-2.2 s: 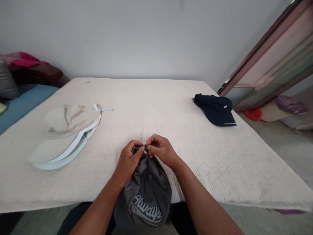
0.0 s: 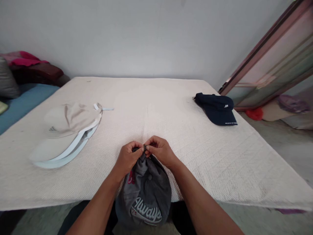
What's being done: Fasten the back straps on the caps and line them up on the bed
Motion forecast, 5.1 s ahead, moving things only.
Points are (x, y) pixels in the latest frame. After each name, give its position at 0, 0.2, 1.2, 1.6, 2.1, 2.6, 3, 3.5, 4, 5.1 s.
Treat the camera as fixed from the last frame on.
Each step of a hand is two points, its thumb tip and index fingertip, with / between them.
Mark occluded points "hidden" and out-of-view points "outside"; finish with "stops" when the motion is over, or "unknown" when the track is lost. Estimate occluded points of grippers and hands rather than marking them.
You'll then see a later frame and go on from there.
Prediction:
left hand: (145, 148)/(144, 150) (145, 148)/(144, 150) (144, 150)/(142, 150) (141, 149)/(140, 150) (146, 147)/(144, 150) (143, 149)/(141, 152) (139, 150)/(137, 153) (140, 152)/(137, 154) (143, 152)/(141, 156) (141, 153)/(136, 155)
right hand: (146, 147)/(147, 146) (147, 148)/(147, 146) (148, 152)/(144, 148) (147, 149)/(145, 145) (149, 151)/(145, 147) (148, 154)/(144, 149) (147, 155)/(144, 152) (152, 152)/(149, 146) (152, 150)/(151, 147) (146, 154)/(143, 152)

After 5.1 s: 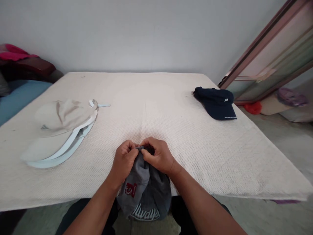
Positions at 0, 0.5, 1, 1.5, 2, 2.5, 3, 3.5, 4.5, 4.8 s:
left hand: (139, 150)/(133, 153) (142, 151)/(137, 152) (143, 149)/(140, 150) (141, 148)/(138, 150) (134, 145)/(132, 147) (139, 146)/(136, 148) (141, 160)/(146, 157) (144, 163)/(147, 160) (143, 162)/(142, 162) (140, 156)/(145, 164)
right hand: (143, 151)/(140, 149) (145, 152)/(146, 150) (146, 149)/(147, 148) (144, 153)/(145, 148) (147, 149)/(148, 149) (153, 154)/(154, 157) (154, 155)/(155, 158) (148, 154)/(148, 155) (149, 154)/(149, 151) (149, 154)/(150, 152)

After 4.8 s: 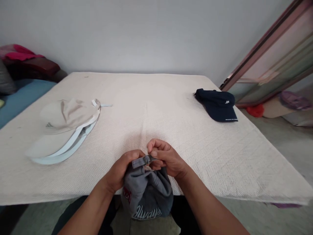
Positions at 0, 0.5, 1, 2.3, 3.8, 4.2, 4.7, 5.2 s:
gray cap with "Always" lettering: (147, 189) (146, 189) (146, 188) (148, 187) (151, 190) (151, 195) (153, 193) (162, 180)
left hand: (141, 155)/(145, 162) (142, 160)/(144, 164) (141, 156)/(139, 162) (141, 158)/(142, 161) (146, 164)/(144, 163) (142, 167)/(138, 173) (144, 160)/(146, 160) (146, 144)/(151, 149)
right hand: (150, 154)/(150, 152) (145, 155)/(144, 153) (146, 155)/(145, 157) (150, 157)/(151, 159) (157, 150)/(158, 153) (156, 156)/(154, 154) (159, 155)/(156, 153) (180, 143)/(174, 142)

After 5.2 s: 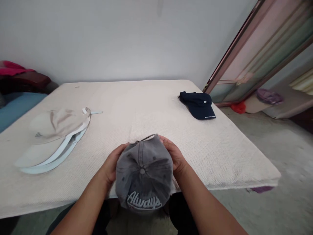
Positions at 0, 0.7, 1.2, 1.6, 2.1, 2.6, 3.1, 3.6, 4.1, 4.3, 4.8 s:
gray cap with "Always" lettering: (144, 175) (136, 169) (111, 146) (105, 144) (155, 101) (171, 106) stops
left hand: (130, 145)/(134, 148) (113, 147)/(114, 142) (90, 136)/(94, 130) unknown
right hand: (157, 140)/(153, 140) (166, 132)/(164, 135) (143, 153)/(141, 154) (138, 155)/(137, 154) (172, 109)/(174, 111) (186, 113)/(184, 113) (178, 125)/(181, 125) (141, 139)/(145, 137) (123, 145)/(124, 144) (121, 147)/(122, 146) (118, 151)/(117, 149)

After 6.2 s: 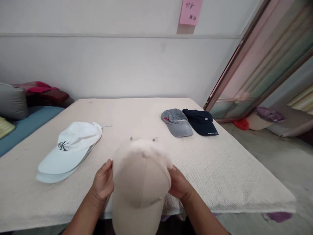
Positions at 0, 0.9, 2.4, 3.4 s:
beige cap: (141, 186) (141, 196) (141, 205) (141, 206)
left hand: (113, 159)/(122, 162) (132, 168)/(133, 163) (131, 170)/(135, 167) (134, 169)/(135, 168)
right hand: (161, 170)/(152, 165) (162, 151)/(160, 151) (150, 159)/(152, 164) (148, 169)/(150, 174)

